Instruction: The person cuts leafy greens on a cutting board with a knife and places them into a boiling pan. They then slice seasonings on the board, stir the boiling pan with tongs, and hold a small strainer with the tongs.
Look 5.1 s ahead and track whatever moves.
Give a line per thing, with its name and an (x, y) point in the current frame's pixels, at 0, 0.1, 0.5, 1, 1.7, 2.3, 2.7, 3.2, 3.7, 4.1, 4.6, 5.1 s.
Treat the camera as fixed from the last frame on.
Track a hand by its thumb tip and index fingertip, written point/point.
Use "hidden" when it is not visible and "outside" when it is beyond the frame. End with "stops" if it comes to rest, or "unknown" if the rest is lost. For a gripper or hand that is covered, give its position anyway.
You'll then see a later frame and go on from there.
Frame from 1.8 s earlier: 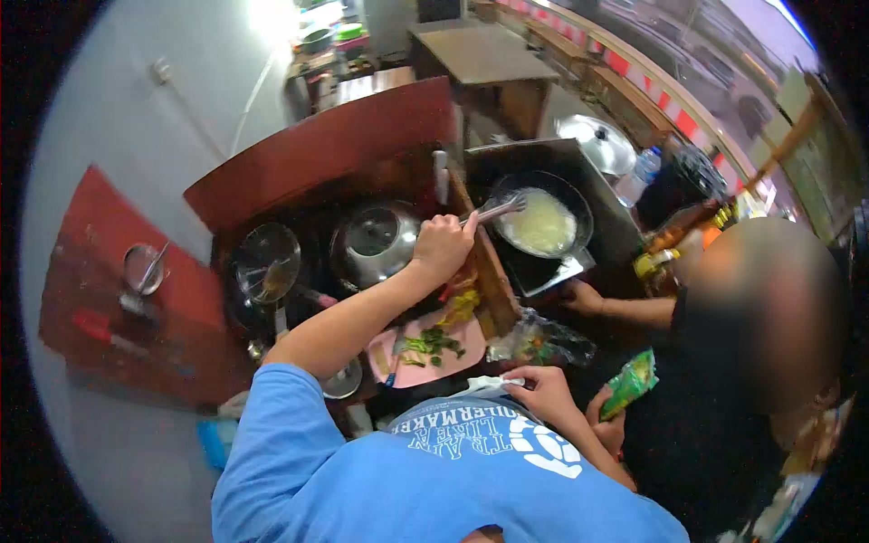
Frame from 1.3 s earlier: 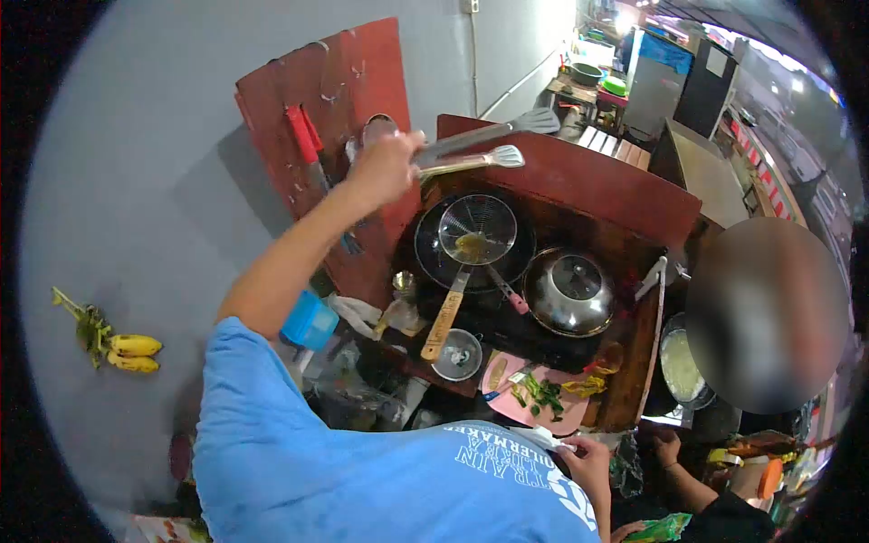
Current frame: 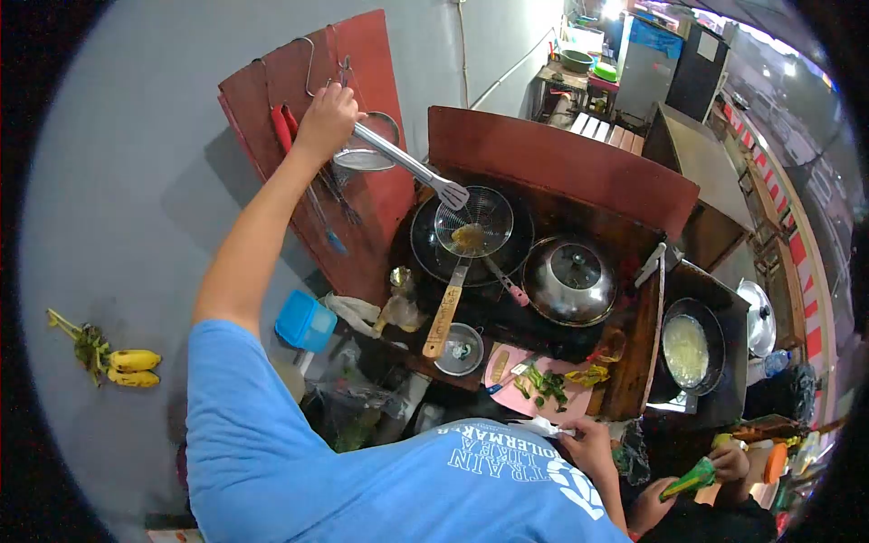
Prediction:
metal slotted tongs: (402, 160) (402, 163) (426, 181) (497, 247) (487, 193) (356, 142) (368, 160) (358, 173) (345, 174) stops
crumpled white tissue: (543, 428) (544, 428) (542, 410) (583, 355) (491, 278) (407, 211) (392, 177) (402, 204) (554, 301) (553, 401) (571, 446) (608, 461)
left hand: (362, 115)/(348, 113) (362, 121)/(348, 118) (373, 132)/(367, 123) (467, 195)/(464, 193) (411, 259)/(412, 230) outside (282, 455)/(271, 450) (360, 375)/(361, 379) (470, 412)/(471, 407) (547, 394)/(553, 385) (554, 428)/(561, 412) (532, 400)/(520, 372)
right hand: (561, 437)/(565, 430) (563, 438)/(567, 430) (560, 404)/(564, 395) (601, 306)/(603, 297) (488, 228)/(502, 227) (340, 162)/(358, 160) (336, 135)/(356, 132) (335, 166)/(356, 163) (550, 240)/(546, 244) (567, 400)/(562, 393) (576, 453)/(576, 450) (610, 472)/(612, 467)

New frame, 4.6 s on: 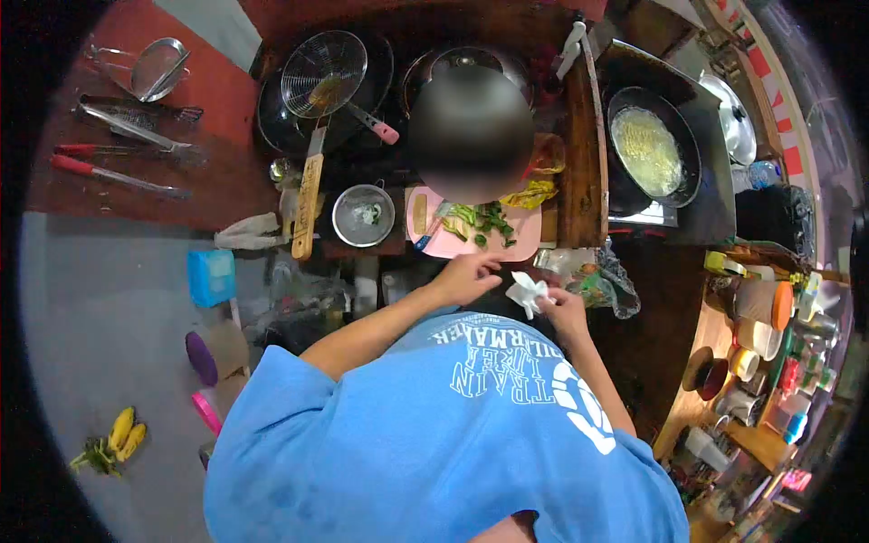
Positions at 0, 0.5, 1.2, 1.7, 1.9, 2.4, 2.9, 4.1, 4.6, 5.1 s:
crumpled white tissue: (527, 293) (579, 303) (606, 322) (603, 318) (603, 319) (602, 323) (604, 322) (616, 328) (616, 331) (600, 320)
handful of chopped leafy greens: (482, 221) (482, 221) (490, 210) (476, 222) (480, 224) (485, 220) (482, 219) (633, 124) (661, 164) (661, 164)
left hand: (495, 281)/(499, 257) (469, 243)/(444, 215) (494, 222)/(488, 201) (470, 218)/(470, 211) (485, 237)/(483, 211) (496, 236)/(493, 220) (486, 228)/(490, 216) (672, 139)/(666, 130) (674, 138)/(677, 124) (475, 224)/(483, 203)
right hand: (535, 302)/(535, 297) (586, 318)/(587, 311) (610, 333)/(611, 329) (607, 330)/(608, 326) (608, 329)/(608, 325) (606, 333)/(608, 329) (607, 332)/(608, 329) (618, 337)/(619, 336) (616, 339)/(617, 338) (602, 331)/(604, 329)

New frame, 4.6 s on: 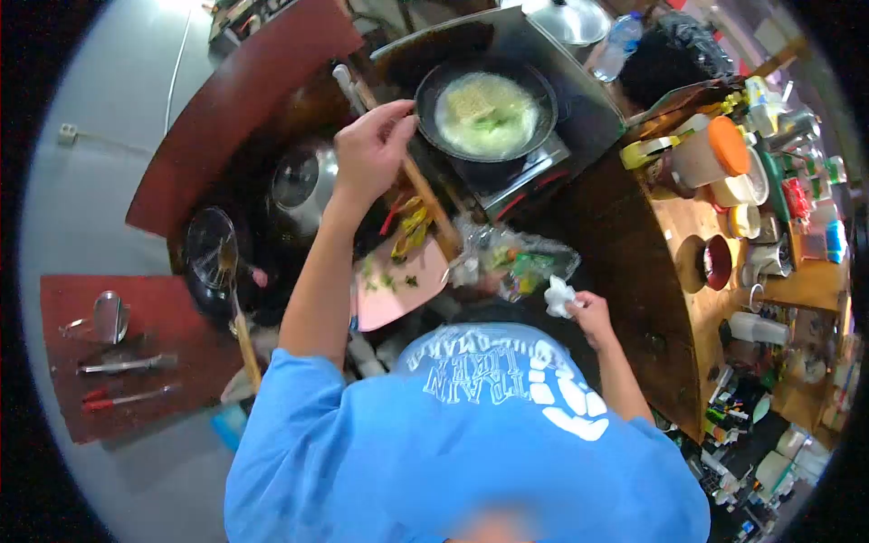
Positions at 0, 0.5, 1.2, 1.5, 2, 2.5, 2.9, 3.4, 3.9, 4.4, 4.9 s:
crumpled white tissue: (561, 297) (537, 298) (534, 326) (535, 333) (535, 338) (540, 341) (542, 340) (548, 340) (561, 328) (570, 324) (572, 335)
small bunch of chopped greens: (395, 281) (395, 281) (403, 277) (399, 277) (387, 265) (378, 272) (377, 276) (378, 266) (359, 275) (432, 94) (460, 115)
left hand: (408, 126)/(407, 107) (378, 289)/(373, 269) (398, 268)/(392, 260) (402, 285)/(399, 276) (390, 271)/(387, 263) (386, 276)/(379, 263) (388, 289)/(381, 270) (386, 275)/(387, 269) (356, 264)/(356, 259) (443, 101)/(438, 89) (366, 167)/(364, 156)
right hand: (565, 305)/(567, 302) (544, 307)/(546, 304) (540, 336)/(543, 331) (542, 342)/(544, 338) (541, 347)/(546, 341) (546, 348)/(551, 344) (547, 347)/(553, 341) (553, 346)/(559, 341) (567, 332)/(572, 327) (574, 330)/(580, 325) (578, 340)/(582, 333)

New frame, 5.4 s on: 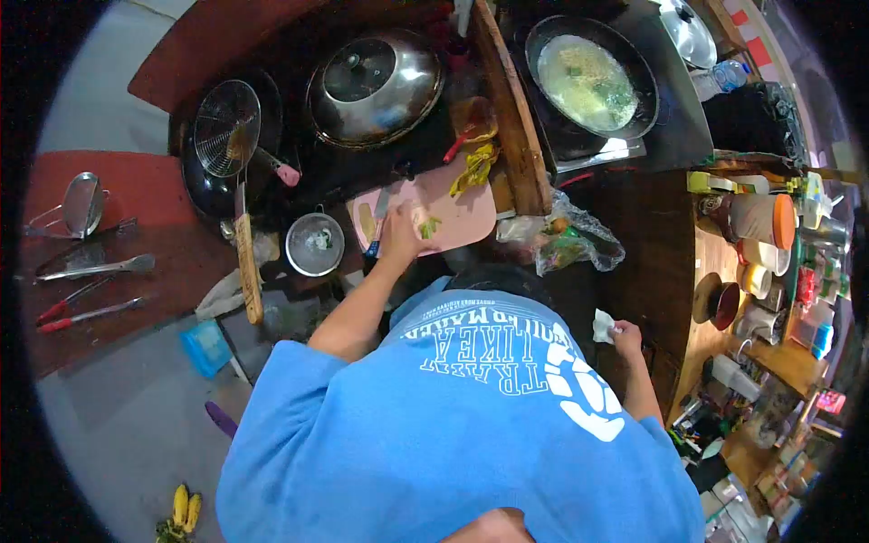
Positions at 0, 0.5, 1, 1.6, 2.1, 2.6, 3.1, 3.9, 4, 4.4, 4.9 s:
crumpled white tissue: (604, 326) (580, 333) (582, 334) (592, 335) (596, 329) (592, 323) (589, 317) (572, 323) (571, 325) (575, 326) (578, 325)
chopped green stem pieces: (428, 225) (437, 215) (442, 212) (443, 204) (440, 168) (610, 89) hidden hidden hidden hidden hidden
left hand: (431, 243)/(408, 200) (434, 221)/(434, 205) (448, 219)/(428, 200) (444, 208)/(442, 208) (441, 161)/(439, 155) (614, 72)/(597, 36) (426, 132)/(427, 121) (432, 203)/(425, 201) (429, 200)/(422, 200) (424, 185)/(419, 189) (445, 199)/(443, 192)
right hand: (608, 331)/(613, 328) (584, 337)/(591, 332) (585, 339)/(591, 337) (596, 339)/(601, 336) (600, 333)/(605, 330) (596, 328)/(600, 324) (594, 323)/(596, 320) (577, 329)/(581, 325) (575, 330)/(579, 327) (577, 332)/(582, 328) (583, 331)/(587, 328)

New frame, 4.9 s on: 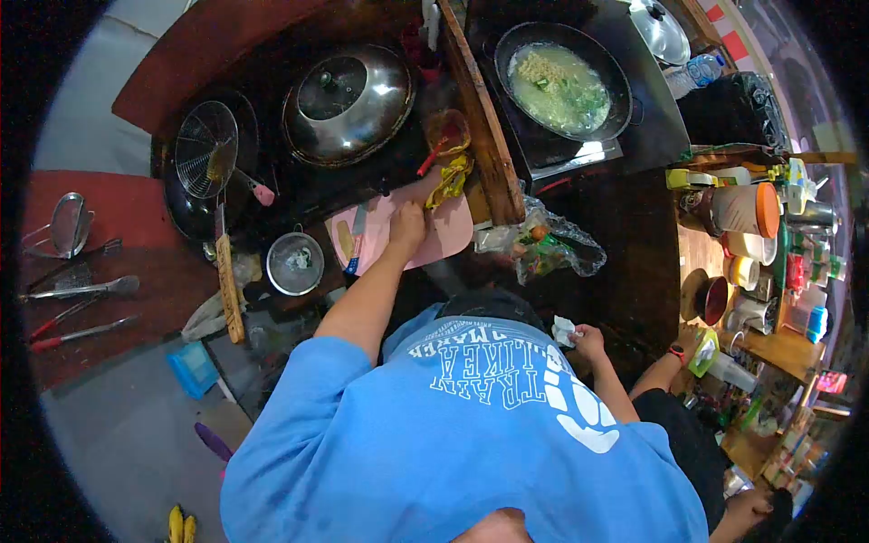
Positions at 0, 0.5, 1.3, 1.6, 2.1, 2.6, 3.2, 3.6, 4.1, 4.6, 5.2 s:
crumpled white tissue: (563, 331) (557, 324) (558, 326) (557, 329) (583, 285) (488, 276) (491, 276) (523, 292) (532, 289) (538, 275) (530, 242)
left hand: (421, 213)/(419, 206) (402, 220)/(398, 216) (405, 224)/(399, 225) (415, 170)/(412, 170) (539, 106)/(541, 85) (464, 274)/(481, 262) (422, 243)/(418, 238) (406, 218)/(401, 218) (411, 219)/(406, 218) (415, 214)/(411, 212) (558, 83)/(554, 77)
right hand: (569, 337)/(573, 334) (563, 330)/(566, 326) (563, 332)/(565, 328) (561, 333)/(565, 331) (590, 295)/(594, 290) (502, 282)/(500, 270) (501, 282)/(496, 272) (532, 295)/(529, 287) (542, 293)/(539, 283) (546, 281)/(543, 271) (540, 254)/(540, 242)

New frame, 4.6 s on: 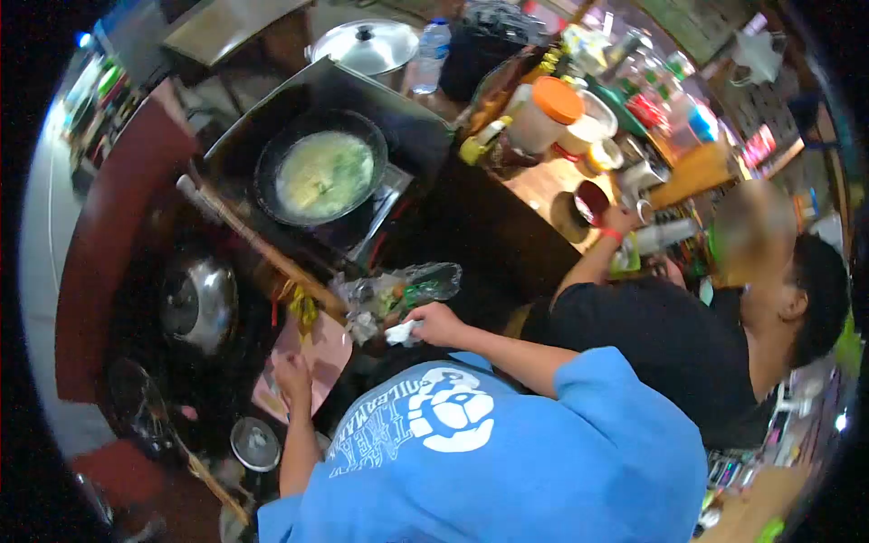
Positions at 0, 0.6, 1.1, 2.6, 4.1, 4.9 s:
crumpled white tissue: (402, 333) (375, 315) (385, 308) (317, 364) (318, 372) (317, 376)
left hand: (294, 354)/(292, 354) (262, 218)/(258, 217) (288, 183)/(280, 159) (316, 393)/(302, 374) (319, 396)/(304, 377) (312, 387)/(301, 376)
right hand: (411, 332)/(405, 326) (389, 318)/(384, 308) (393, 307)/(390, 300) (318, 365)/(319, 358) (326, 368)/(321, 362) (326, 379)/(314, 361)

